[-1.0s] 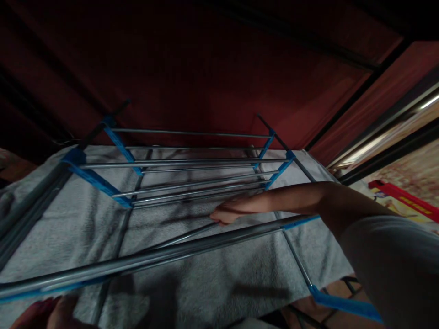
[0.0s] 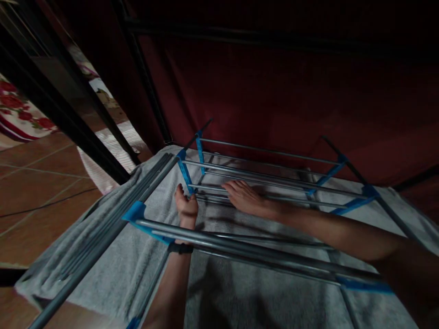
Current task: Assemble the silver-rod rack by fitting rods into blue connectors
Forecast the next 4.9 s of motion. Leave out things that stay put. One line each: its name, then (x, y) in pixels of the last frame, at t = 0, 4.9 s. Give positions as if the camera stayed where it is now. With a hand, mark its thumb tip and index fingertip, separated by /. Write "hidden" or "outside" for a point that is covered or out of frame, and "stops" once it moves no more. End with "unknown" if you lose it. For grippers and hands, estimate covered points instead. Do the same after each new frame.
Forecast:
silver-rod rack with blue connectors: (257, 210) (248, 196)
right hand: (230, 196)/(221, 192) (216, 185)/(217, 186)

